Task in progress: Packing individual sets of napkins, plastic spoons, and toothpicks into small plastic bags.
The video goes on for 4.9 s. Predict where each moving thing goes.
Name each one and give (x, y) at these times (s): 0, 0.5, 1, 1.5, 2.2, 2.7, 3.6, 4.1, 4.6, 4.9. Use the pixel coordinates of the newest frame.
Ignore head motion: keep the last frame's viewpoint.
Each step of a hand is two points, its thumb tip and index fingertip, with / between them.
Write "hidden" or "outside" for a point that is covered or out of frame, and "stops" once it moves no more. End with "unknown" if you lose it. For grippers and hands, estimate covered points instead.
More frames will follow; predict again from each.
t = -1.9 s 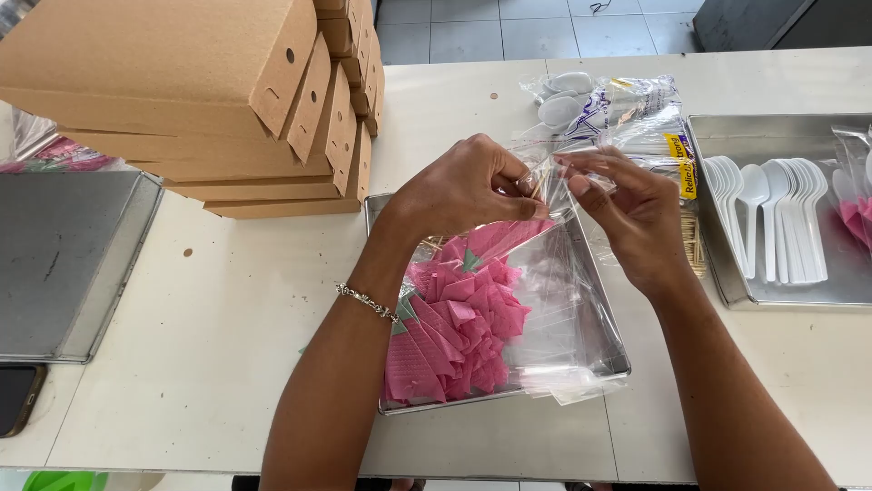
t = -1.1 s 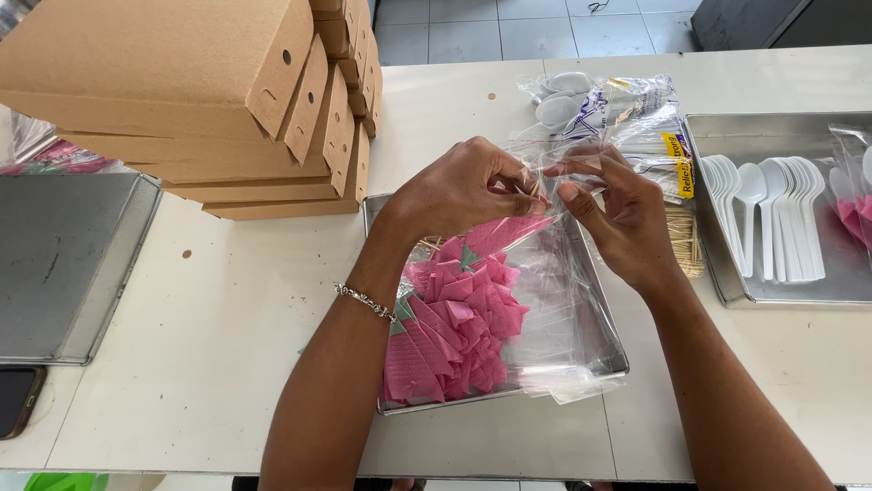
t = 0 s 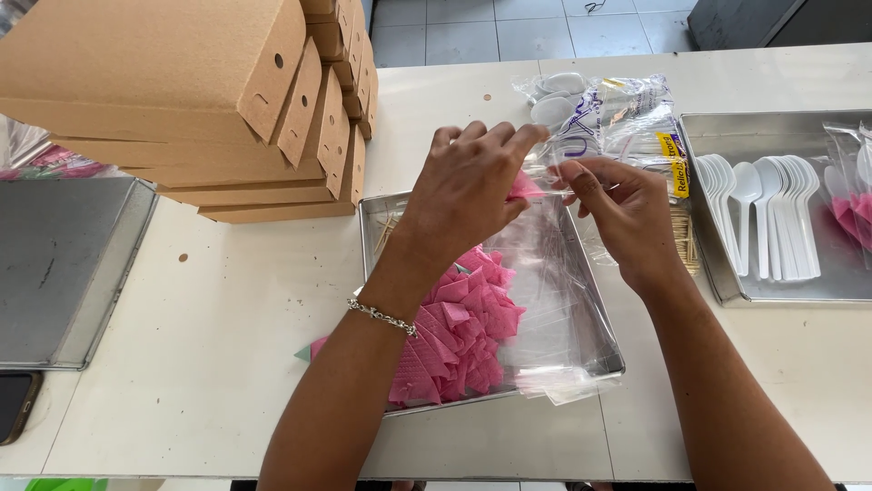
folded pink napkin with green tip: (523, 188) (511, 198) (508, 198) (507, 199) (501, 196) (500, 195) (503, 193) (499, 184) stops
white plastic spoon: (744, 209) (748, 201) (750, 197) (706, 120) (662, 141) (651, 148) (562, 178) (543, 169) stops
left hand: (519, 206)/(539, 136) (522, 226)/(532, 154) (517, 227)/(531, 163) (516, 229)/(530, 163) (512, 226)/(519, 158) (512, 223)/(520, 157) (516, 222)/(526, 157) (520, 212)/(523, 147) (522, 211)/(524, 146) (529, 212)/(531, 142)
right hand: (567, 163)/(555, 167) (758, 159)/(769, 153) (729, 202)/(770, 216) (686, 121)/(827, 58) (668, 124)/(720, 93) (675, 122)/(711, 93) (602, 149)/(585, 121) (610, 142)/(599, 133) (590, 154)/(574, 146) (574, 168)/(578, 143)

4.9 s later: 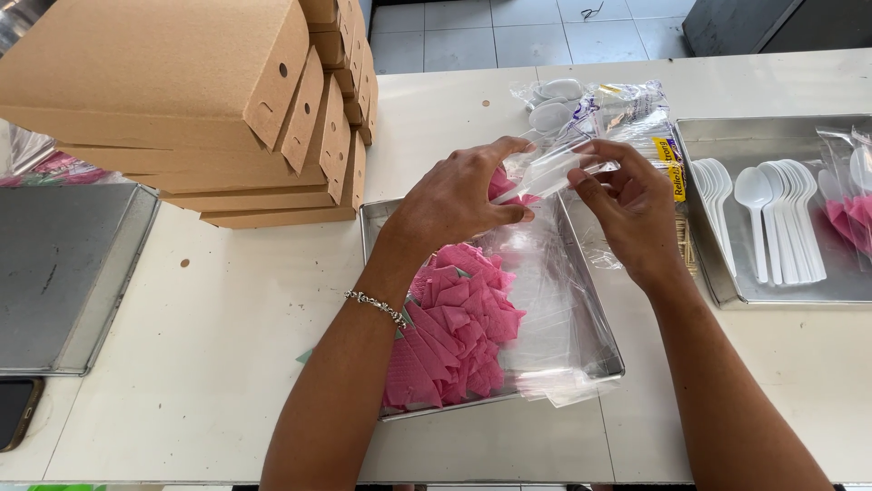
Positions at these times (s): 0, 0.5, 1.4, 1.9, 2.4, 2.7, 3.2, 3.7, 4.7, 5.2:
small clear plastic bag: (537, 177) (545, 183) (536, 134) (605, 105) outside outside outside stops
folded pink napkin with green tip: (505, 187) (515, 205) (525, 179) (606, 142) outside outside outside stops
white plastic spoon: (540, 176) (538, 198) (544, 161) (617, 115) outside outside outside outside stops
left hand: (529, 216)/(530, 147) (531, 183)/(538, 167) (534, 136)/(522, 127) (555, 144)/(529, 93) (523, 120)/(521, 72) (518, 119)/(520, 68) (514, 155)/(519, 137) (441, 224)/(446, 215) (470, 227)/(469, 228) (472, 254)/(467, 253)
right hand: (573, 173)/(577, 149) (596, 165)/(657, 103) (543, 206)/(541, 174) (589, 163)/(601, 130) outside outside (839, 212)/(864, 171) (604, 169)/(593, 153) (631, 175)/(626, 167) (587, 203)/(575, 187)

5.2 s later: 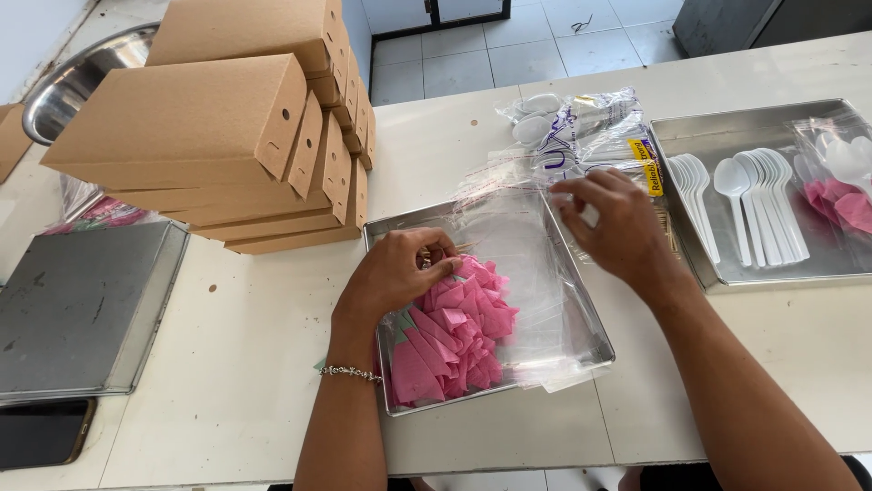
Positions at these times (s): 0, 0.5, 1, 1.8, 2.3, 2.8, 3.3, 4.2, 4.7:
small clear plastic bag: hidden (522, 280) (521, 261) (534, 205) (562, 171) (509, 221) (541, 180) (500, 233) (497, 245)
left hand: (459, 258)/(456, 258) (444, 233)/(447, 226) (443, 233)/(446, 223) (452, 237)/(459, 219) (434, 245)/(461, 223) (452, 240)/(479, 226) (446, 238)/(480, 214) (479, 245)/(482, 238) (489, 298)/(501, 281)
right hand: (562, 204)/(549, 191) (501, 265)/(499, 220) (511, 248)/(507, 240) (572, 176)/(567, 174) (626, 153)/(623, 148) (543, 202)/(544, 197) (631, 157)/(626, 159) (535, 201)/(525, 178) (548, 191)/(541, 184)

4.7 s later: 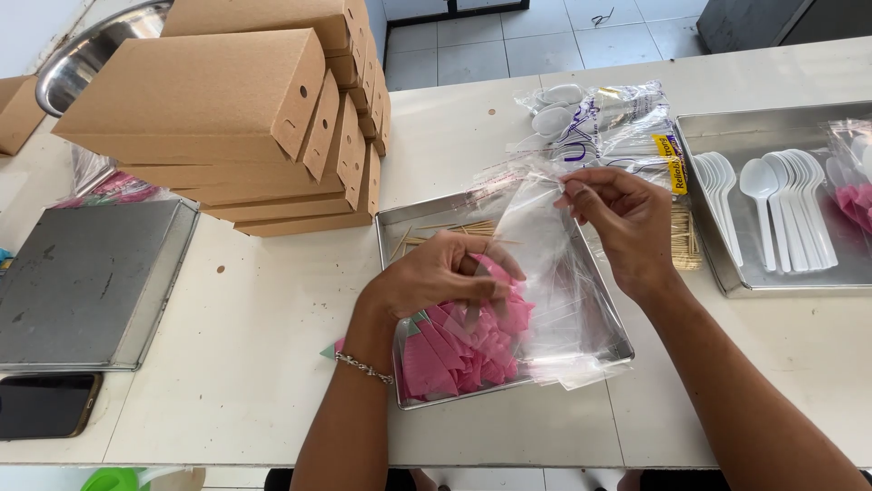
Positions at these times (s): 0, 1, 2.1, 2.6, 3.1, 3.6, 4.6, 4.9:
small clear plastic bag: (518, 239) (469, 285) (422, 261) (413, 263) (414, 268) (418, 267) stops
folded pink napkin with green tip: hidden hidden hidden hidden hidden hidden (450, 292) (500, 239)
left hand: (508, 293)/(519, 276) (496, 249)/(495, 249) (442, 198)/(447, 201) stops
right hand: (573, 185)/(566, 177) (522, 230)/(517, 205) (476, 312)/(460, 294) (483, 338)/(454, 308) (462, 338)/(455, 317) (451, 324)/(454, 311) (471, 295)/(471, 286) (521, 229)/(521, 220)

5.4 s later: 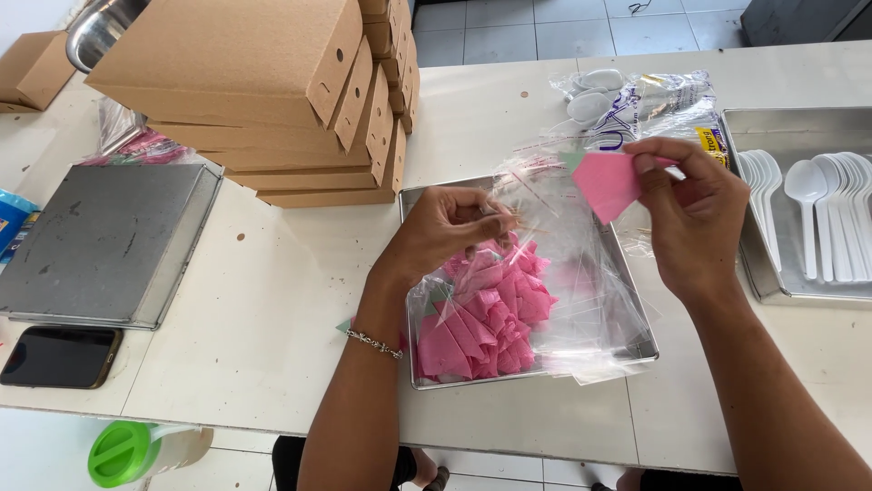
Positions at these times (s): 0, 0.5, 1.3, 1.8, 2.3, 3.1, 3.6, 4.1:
small clear plastic bag: (474, 266) (481, 275) stops
folded pink napkin with green tip: (606, 181) (598, 222) (563, 241) (555, 249) (543, 242) (529, 232) stops
left hand: (513, 221)/(511, 230) (517, 254)/(510, 262) (508, 253)/(516, 252) (514, 258)/(519, 255) (513, 254)/(518, 253) (500, 236)/(506, 239) (504, 235)/(509, 234) (506, 236)/(513, 232)
right hand: (642, 156)/(629, 150) (606, 196)/(601, 169) (561, 227)/(569, 175) (549, 241)/(552, 188) (557, 235)/(555, 180) (560, 239)/(558, 229) (553, 237)/(544, 234) (550, 240)/(538, 242)

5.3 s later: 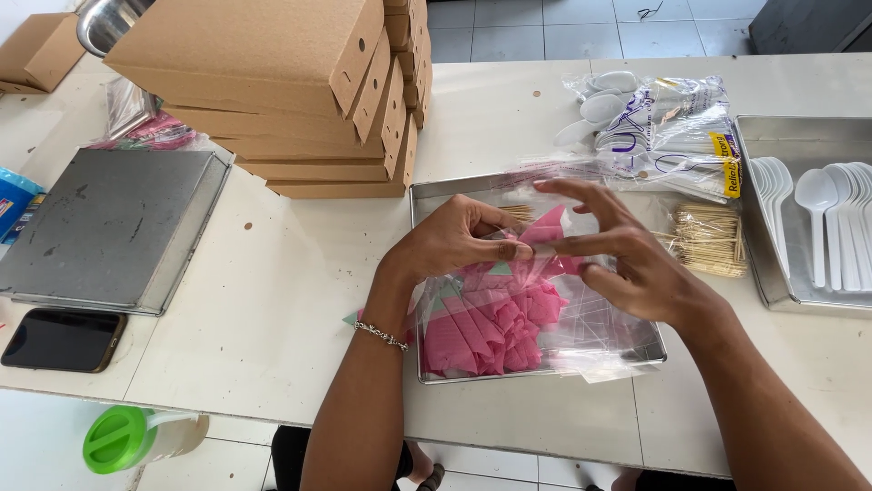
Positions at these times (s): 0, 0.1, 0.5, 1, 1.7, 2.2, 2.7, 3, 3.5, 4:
small clear plastic bag: (497, 269) (502, 262) (527, 219) (564, 187) (516, 177) (512, 183) (512, 176) (512, 184) (513, 184) (503, 174)
folded pink napkin with green tip: (540, 243) (537, 243) (554, 216) (582, 198) (531, 216) (520, 199) (524, 201) (514, 200) (516, 183) (500, 178)
left hand: (523, 247)/(532, 235) (526, 243)/(537, 223) (460, 157)/(533, 172) (533, 211)/(549, 174) (526, 194)/(547, 206) (511, 184)/(540, 179) (512, 179)/(524, 184) (500, 173)/(519, 158) (508, 184)/(516, 193) (513, 183)/(522, 192)
right hand: (576, 272)/(531, 260) (580, 287)/(525, 261) (567, 225)/(562, 212) (579, 200)/(593, 207) (507, 259)/(523, 185) (510, 258)/(521, 194) (510, 258)/(526, 186) (507, 263)/(506, 203) (510, 261)/(520, 194) (512, 256)/(524, 185)

